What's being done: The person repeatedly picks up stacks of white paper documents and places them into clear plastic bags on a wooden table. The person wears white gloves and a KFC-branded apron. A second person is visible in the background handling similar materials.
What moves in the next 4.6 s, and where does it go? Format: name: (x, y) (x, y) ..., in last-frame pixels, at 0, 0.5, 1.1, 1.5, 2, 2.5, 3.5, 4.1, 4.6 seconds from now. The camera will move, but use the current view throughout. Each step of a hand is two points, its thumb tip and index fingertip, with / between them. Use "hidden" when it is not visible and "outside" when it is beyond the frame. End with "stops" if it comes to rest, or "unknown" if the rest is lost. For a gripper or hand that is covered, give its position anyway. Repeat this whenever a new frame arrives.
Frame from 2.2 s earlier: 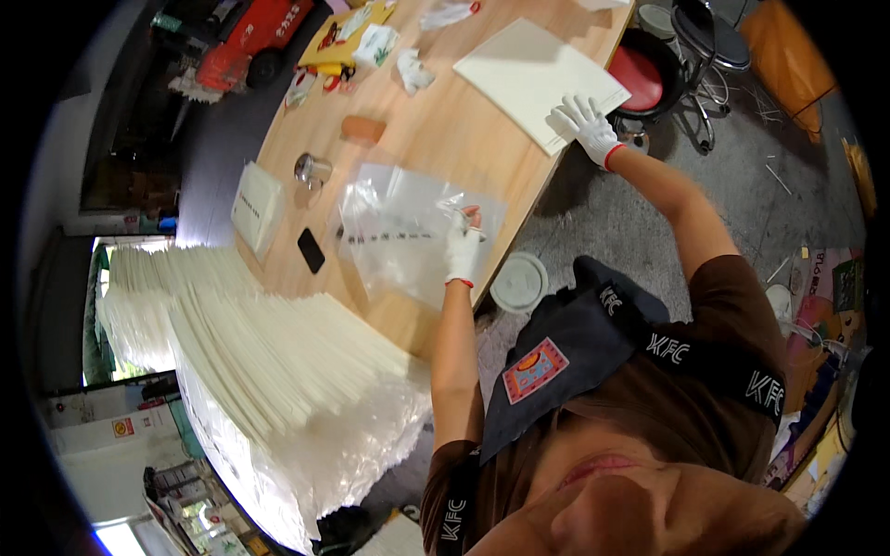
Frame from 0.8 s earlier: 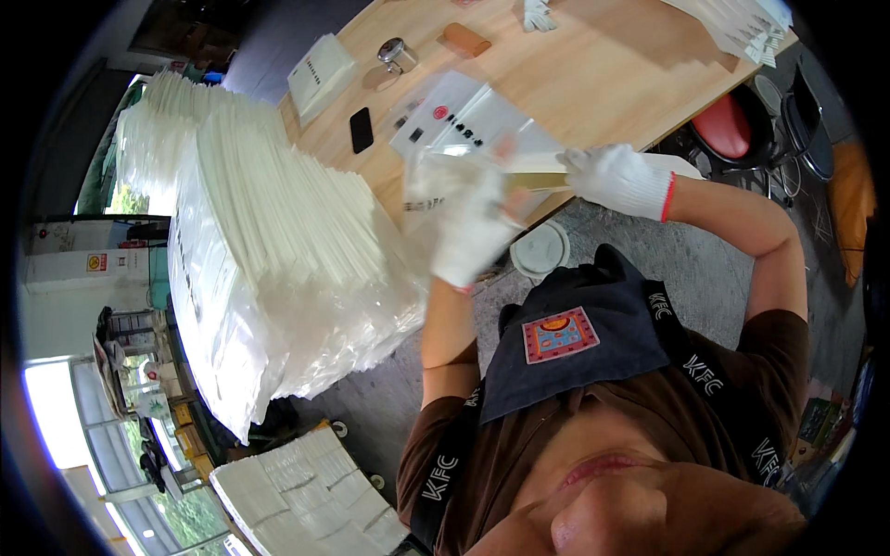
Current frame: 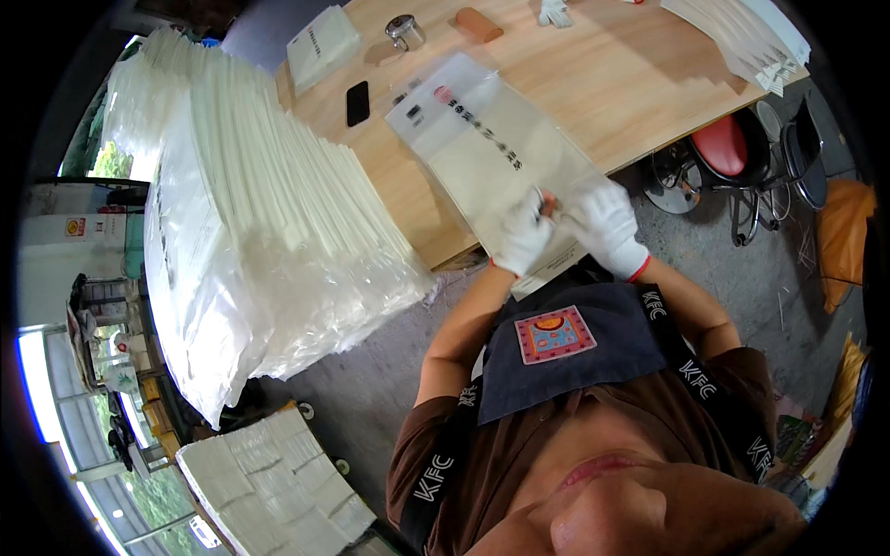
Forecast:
white paper booklet: (515, 181) (526, 200) (516, 174) (318, 152) (170, 201) hidden hidden hidden hidden
clear printed plastic bag: (494, 153) (526, 203) (517, 181) (326, 179) (174, 227) hidden hidden hidden hidden
staggered stack of white booklets: (744, 35) (744, 35) (744, 35) (744, 35) (744, 35) (744, 35) (734, 39) (696, 52) (696, 97)
left hand: (555, 211)/(554, 202) (503, 302)/(496, 307) (487, 248)/(486, 261) (264, 318)/(252, 331) (252, 390)/(242, 380) (545, 172)/(551, 179) (680, 29)/(678, 30) (630, 53)/(627, 55) (541, 123)/(541, 116)
right hand: (570, 220)/(568, 191) (620, 272)/(627, 268) (591, 206)/(585, 206) (475, 98)/(455, 110) (253, 132)/(299, 172) (662, 108)/(651, 118) (792, 139)/(792, 144) (764, 149)/(760, 150) (719, 181)/(711, 182)

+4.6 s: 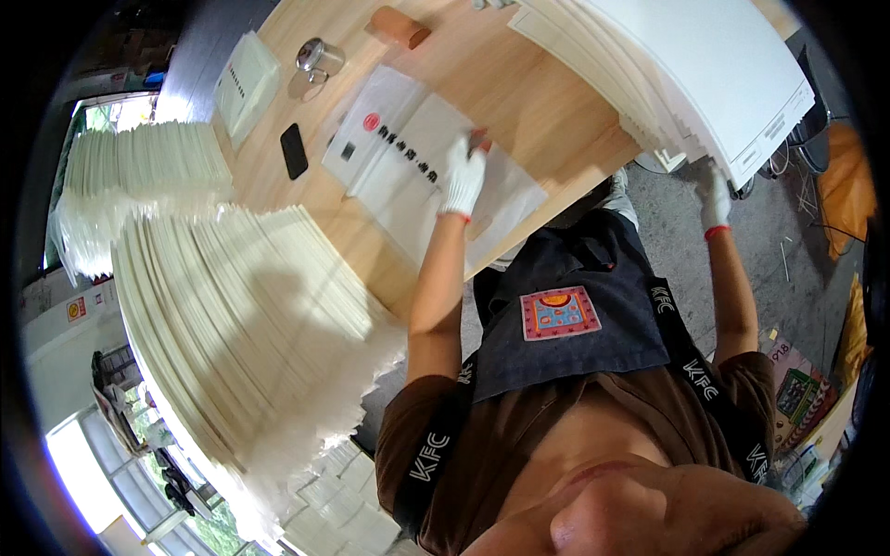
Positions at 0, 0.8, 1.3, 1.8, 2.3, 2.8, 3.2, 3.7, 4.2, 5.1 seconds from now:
staggered stack of white booklets: (681, 76) (692, 156) stops
white paper booklet: hidden hidden hidden (711, 47) (689, 144) (600, 141) (500, 233) (492, 177) (492, 243) (470, 212)
clear printed plastic bag: (424, 170) (430, 174) (437, 209) (447, 189) (445, 226) (443, 230) (421, 238) (413, 228) (457, 201) (473, 218)
left hand: (489, 145)/(489, 133) (402, 183)/(402, 176) (574, 298)/(594, 286) (527, 197)/(529, 181) (572, 119)/(592, 105) (585, 297)/(573, 217) (406, 278)/(400, 217) (545, 264)/(560, 247) (467, 273)/(462, 267) (459, 309)/(464, 304)
right hand: (711, 167)/(702, 164) (471, 188)/(470, 185) (524, 258)/(524, 233) (713, 189)/(718, 168) (650, 279)/(656, 254) (594, 222)/(605, 180) (565, 259)/(564, 239) (480, 181)/(477, 162) (559, 202)/(550, 172) (576, 235)/(573, 218)

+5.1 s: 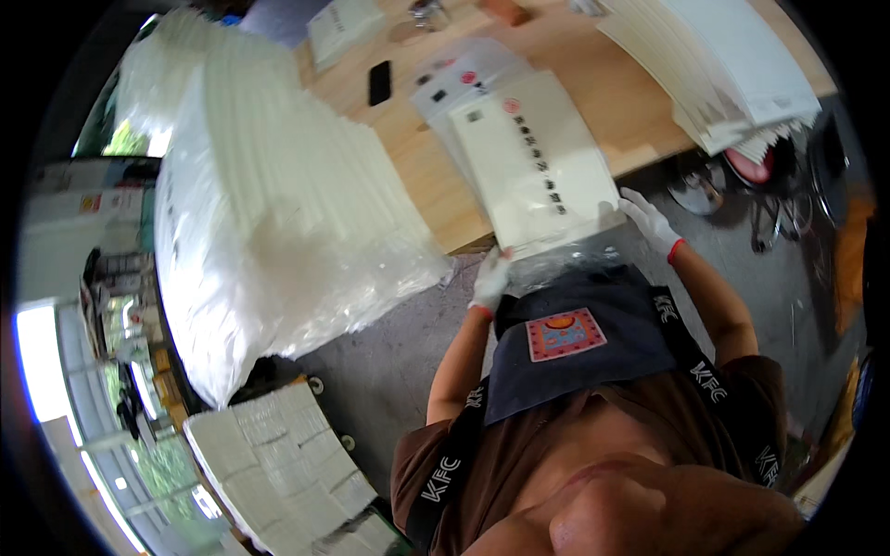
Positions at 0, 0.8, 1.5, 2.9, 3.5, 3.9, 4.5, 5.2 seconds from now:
white paper booklet: (535, 164) (192, 179) hidden hidden hidden hidden hidden hidden
clear printed plastic bag: (535, 172) (201, 216) hidden hidden hidden hidden hidden hidden
white paper booklet: hidden hidden hidden (726, 38) (688, 101) (663, 94) (596, 169) (548, 182)
clear printed plastic bag: (459, 83) (459, 83) (508, 130) (524, 115) (542, 178) (534, 167) (491, 111) (532, 153)
left hand: (504, 253)/(505, 256) (160, 344)/(161, 342) (543, 175)/(535, 174) (603, 124)/(604, 120) (619, 78)/(618, 75) (634, 159)/(623, 103) (572, 224)/(573, 203) (556, 235)/(555, 229)
right hand: (625, 206)/(622, 195) (206, 173)/(265, 175) (602, 200)/(594, 215) (747, 138)/(748, 114) (749, 149)/(754, 117) (663, 138)/(669, 124) (618, 163)/(604, 164) (615, 186)/(615, 163)

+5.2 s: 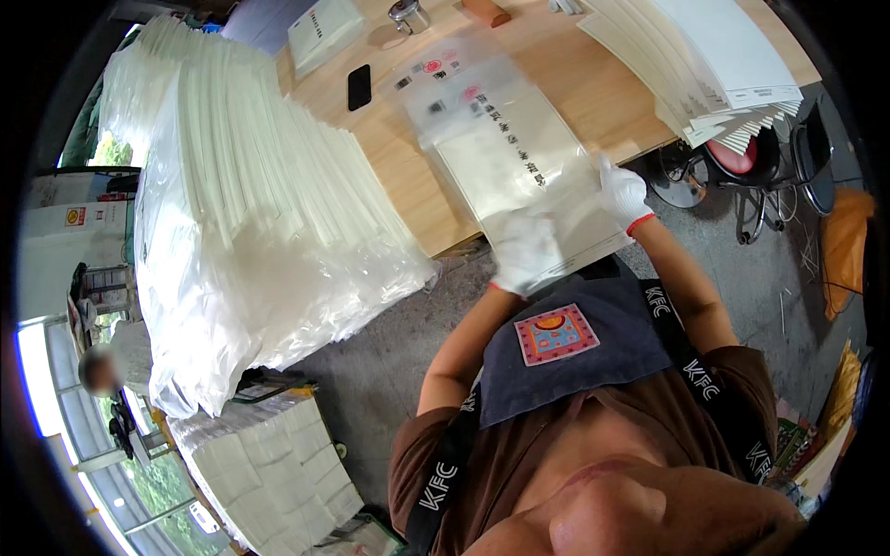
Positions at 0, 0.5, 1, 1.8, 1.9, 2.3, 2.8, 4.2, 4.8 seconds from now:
white paper booklet: (531, 181) (522, 172) (519, 133) (185, 224) hidden hidden hidden hidden hidden
clear printed plastic bag: (515, 153) (522, 177) (524, 143) (196, 250) hidden hidden hidden hidden hidden
white paper booklet: hidden hidden hidden hidden hidden hidden hidden (690, 69) (647, 98)
clear printed plastic bag: hidden hidden hidden (485, 171) (485, 171) (504, 122) (506, 127) (545, 144) (534, 154)
left hand: (541, 233)/(540, 228) (498, 276)/(495, 274) (517, 195)/(509, 200) (257, 377)/(261, 359) (353, 326)/(358, 315) (517, 171)/(512, 168) (455, 102)/(455, 98) (635, 68)/(637, 61) (570, 123)/(562, 92)
right hand: (599, 182)/(598, 159) (621, 235)/(630, 235) (592, 183)/(580, 184) (299, 141)/(339, 163) (424, 137)/(442, 166) (587, 184)/(580, 200) (526, 149)/(535, 152) (696, 140)/(701, 120) (677, 154)/(676, 131)

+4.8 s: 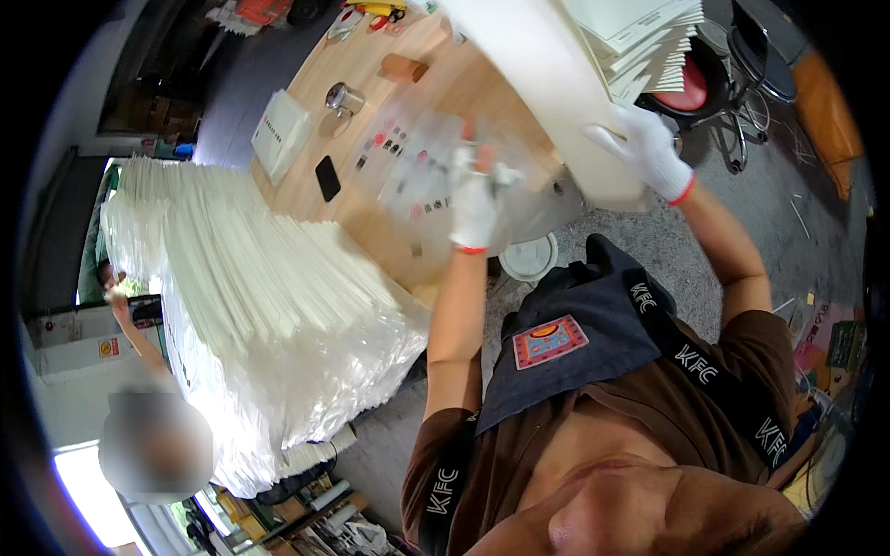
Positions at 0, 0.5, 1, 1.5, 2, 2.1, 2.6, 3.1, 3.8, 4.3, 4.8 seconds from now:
white paper booklet: (556, 90) (528, 195) (484, 200) (495, 228) (476, 198) (474, 193) (192, 308) hidden hidden hidden hidden
clear printed plastic bag: (466, 195) (397, 197) (438, 187) (482, 216) (482, 205) (481, 200) (215, 330) hidden hidden hidden hidden
clear printed plastic bag: hidden hidden hidden hidden hidden hidden (408, 242) (408, 242) (445, 172) (438, 172) (451, 145)
left hand: (490, 151)/(477, 124) (518, 253)/(513, 231) (514, 213)/(512, 202) (508, 330)/(501, 336) (479, 310)/(479, 312) (492, 278)/(486, 274) (179, 468)/(169, 468) (345, 458)/(338, 443) (472, 186)/(474, 193) (474, 152)/(473, 144) (525, 163)/(521, 153)
right hand: (596, 131)/(589, 109) (549, 188)/(549, 183) (537, 235)/(524, 216) (603, 257)/(611, 249) (592, 206)/(593, 206) (568, 190)/(563, 195) (275, 217)/(293, 219) (252, 285)/(294, 291) (498, 196)/(499, 209) (497, 167)/(499, 171) (559, 160)/(541, 154)

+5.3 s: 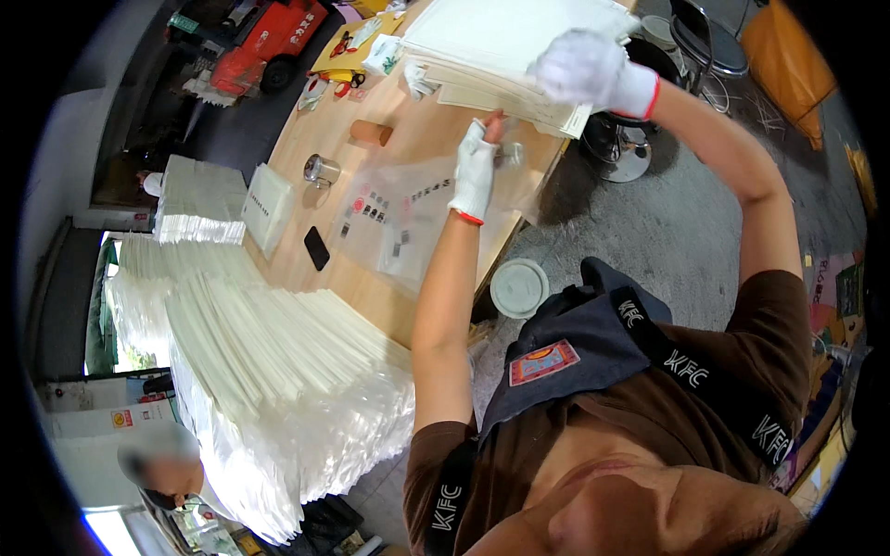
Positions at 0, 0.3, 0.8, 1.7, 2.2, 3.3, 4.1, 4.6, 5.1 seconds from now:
white paper booklet: (508, 28) (516, 127) (493, 148) (463, 246) (476, 268) (207, 409) hidden hidden hidden
clear printed plastic bag: (431, 202) (427, 226) (411, 251) (402, 246) (454, 271) (226, 463) hidden hidden hidden
clear printed plastic bag: hidden hidden hidden hidden hidden (398, 293) (414, 238) (426, 229) (412, 236)
left hand: (490, 123)/(499, 117) (444, 160)/(455, 147) (434, 209)/(423, 185) (488, 246)/(484, 235) (499, 357)/(499, 366) (228, 554)/(219, 525) (470, 262)/(456, 255) (438, 238)/(440, 244) (395, 222)/(389, 219)
right hand: (552, 85)/(544, 72) (571, 124)/(555, 83) (546, 179)/(542, 163) (512, 265)/(495, 246) (583, 290)/(593, 278) (255, 271)/(266, 290) (469, 197)/(473, 216) (471, 243)/(475, 260) (433, 215)/(438, 223)

